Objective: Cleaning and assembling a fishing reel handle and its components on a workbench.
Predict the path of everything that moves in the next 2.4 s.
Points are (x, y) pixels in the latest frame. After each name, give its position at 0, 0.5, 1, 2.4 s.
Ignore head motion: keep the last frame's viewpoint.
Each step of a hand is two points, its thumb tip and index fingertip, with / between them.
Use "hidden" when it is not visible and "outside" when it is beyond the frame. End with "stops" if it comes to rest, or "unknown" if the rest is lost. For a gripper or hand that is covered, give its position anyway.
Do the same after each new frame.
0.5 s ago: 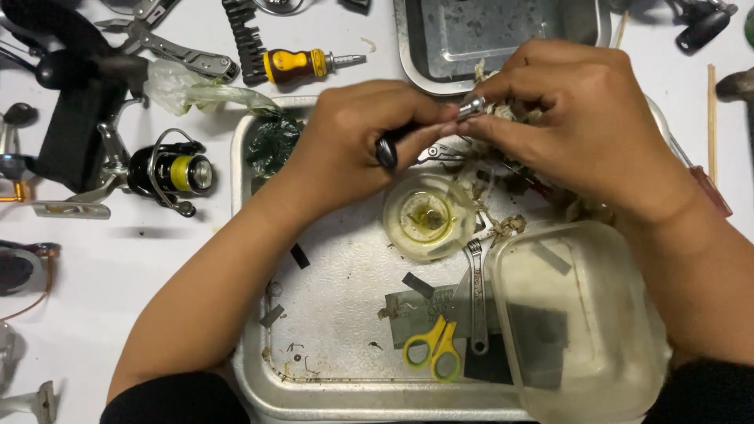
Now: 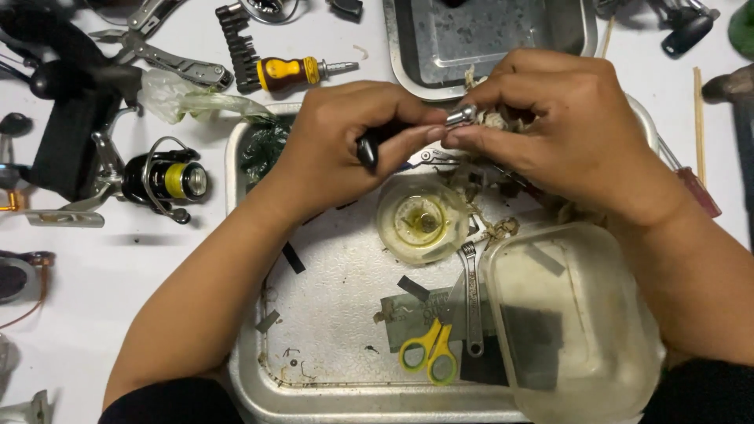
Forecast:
fishing reel handle with black knob and silver end: (412, 126) (408, 123) (416, 132) (474, 100)
left hand: (445, 135)/(434, 121) (443, 141)/(436, 125) (441, 140)/(440, 124) (453, 255)/(450, 173)
right hand: (448, 141)/(466, 103) (448, 141)/(469, 102) (448, 142)/(465, 104) (462, 78)/(444, 94)

